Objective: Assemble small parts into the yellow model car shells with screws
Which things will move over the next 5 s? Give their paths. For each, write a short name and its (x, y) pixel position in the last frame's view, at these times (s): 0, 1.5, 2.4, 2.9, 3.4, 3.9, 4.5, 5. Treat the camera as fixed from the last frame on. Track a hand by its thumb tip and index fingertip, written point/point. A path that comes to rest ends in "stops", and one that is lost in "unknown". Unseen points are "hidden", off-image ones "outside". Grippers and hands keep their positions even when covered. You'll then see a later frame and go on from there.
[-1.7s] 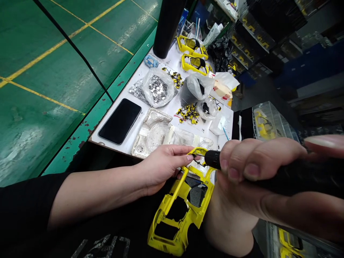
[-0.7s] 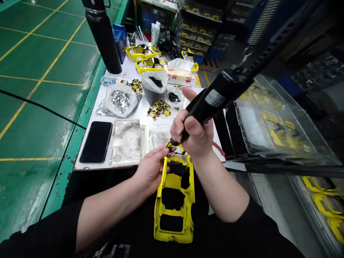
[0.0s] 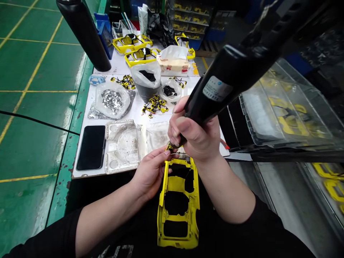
yellow model car shell: (178, 197) (177, 194) (178, 193) (189, 196) (191, 197) (188, 198) (186, 199) (185, 199)
black electric screwdriver: (218, 87) (198, 79) (250, 67) stops
left hand: (174, 151)/(175, 148) (171, 151)/(175, 147) (174, 153)/(175, 148) (185, 155)/(181, 148) (188, 155)/(183, 149) (184, 155)/(181, 148) (182, 155)/(180, 148) (181, 155)/(179, 148)
right hand: (175, 122)/(177, 114) (170, 98)/(174, 103) (259, 147)/(248, 129) (275, 188)/(285, 176) (276, 194)/(282, 184) (250, 183)/(255, 183) (260, 189)/(270, 178) (248, 188)/(264, 190)

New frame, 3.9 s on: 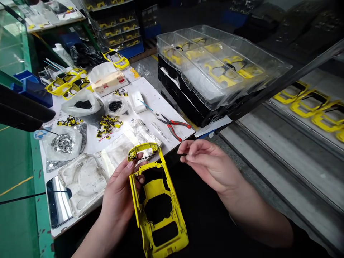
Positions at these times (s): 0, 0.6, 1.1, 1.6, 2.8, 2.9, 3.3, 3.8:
yellow model car shell: (156, 199) (155, 200) (155, 201) (155, 200) (137, 206) (132, 209) (137, 208) (138, 210)
left hand: (136, 162)/(138, 155) (135, 162)/(136, 155) (135, 163)/(135, 156) (135, 162)/(135, 157) (120, 173)/(130, 157) (115, 176)/(126, 157) (115, 176)/(133, 157) (114, 176)/(132, 161)
right hand: (188, 158)/(193, 155) (190, 161)/(194, 146) (183, 165)/(196, 159) (182, 168)/(195, 164) (183, 171)/(180, 166) (174, 170)/(174, 168) (150, 214)/(149, 189) (151, 220)/(152, 208)

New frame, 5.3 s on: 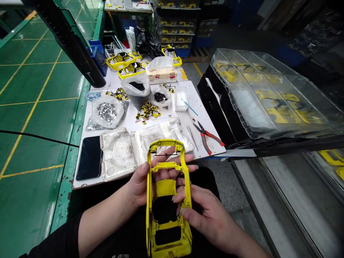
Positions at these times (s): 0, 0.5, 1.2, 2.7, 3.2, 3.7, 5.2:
yellow model car shell: (168, 197) (155, 192) (154, 184) (154, 155) hidden hidden (152, 167)
left hand: (149, 164)/(174, 151) (131, 163)/(164, 150) (134, 153)/(160, 144) (139, 150)/(158, 147) unknown
right hand: (180, 213)/(175, 205) (182, 154)/(178, 148) (180, 157)/(177, 152) unknown

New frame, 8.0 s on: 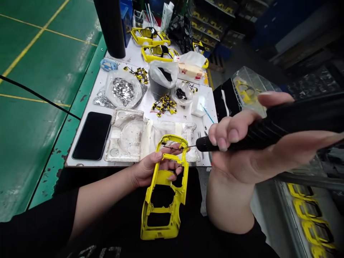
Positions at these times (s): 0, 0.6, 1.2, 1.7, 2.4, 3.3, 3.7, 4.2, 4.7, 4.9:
yellow model car shell: (166, 186) (165, 187) (165, 186) (165, 185) (165, 185) (166, 186) (171, 191) (179, 193) (167, 156) (166, 148)
black electric screwdriver: (279, 125) (271, 133) (267, 133) (257, 131) (249, 129) (251, 133) outside stops
left hand: (162, 154)/(180, 148) (162, 154)/(180, 149) (162, 152)/(181, 149) (161, 153)/(181, 149) (161, 152)/(180, 149) (164, 152)/(182, 151) (168, 147)/(186, 157) (178, 152)/(192, 152) (171, 172)/(158, 119) (136, 165)/(111, 111)
right hand: (322, 129)/(265, 98) (278, 147)/(249, 115) (252, 136)/(238, 128) (244, 132)/(233, 125) (257, 124)/(239, 114) (238, 116)/(225, 126) (278, 108)/(303, 86) (244, 149)/(245, 140) (166, 192)/(186, 136) (175, 166)/(182, 126)

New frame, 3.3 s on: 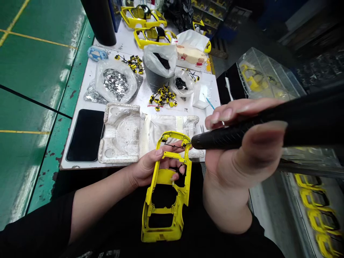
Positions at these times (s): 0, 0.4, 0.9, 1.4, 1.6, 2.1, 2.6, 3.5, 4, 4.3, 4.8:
yellow model car shell: (167, 186) (175, 191) (186, 196) (169, 156) (166, 145) (158, 139) (156, 140) (160, 140) stops
left hand: (163, 151)/(183, 148) (168, 145)/(188, 153) (179, 152)/(195, 149) (170, 184)/(153, 114) (131, 168)/(94, 108) (140, 160)/(122, 130) (142, 162)/(133, 143) (129, 154)/(133, 142) (127, 153)/(126, 143) stops
right hand: (263, 106)/(237, 119) (316, 90)/outside (257, 144)/(257, 133) (167, 197)/(188, 132) (177, 164)/(183, 121) (170, 151)/(162, 121) (169, 152)/(159, 121) unknown

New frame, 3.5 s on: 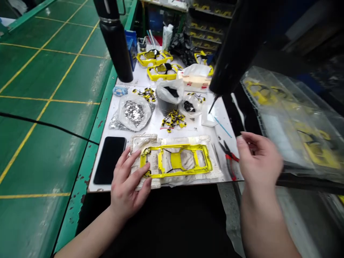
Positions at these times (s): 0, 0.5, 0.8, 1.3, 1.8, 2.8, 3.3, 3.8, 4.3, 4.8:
thin blue applicator stick: (223, 127) (220, 126) (220, 126) (216, 127) (233, 130) (184, 164) (180, 166) (180, 166) (185, 158) (178, 153)
left hand: (146, 177)/(151, 167) (145, 176)/(144, 167) (145, 176)/(144, 167) (146, 178)/(144, 167) (146, 177)/(144, 167) (154, 182)/(142, 166) (154, 182)/(142, 166) (154, 182)/(142, 166) (153, 182)/(143, 171) (154, 182)/(143, 171)

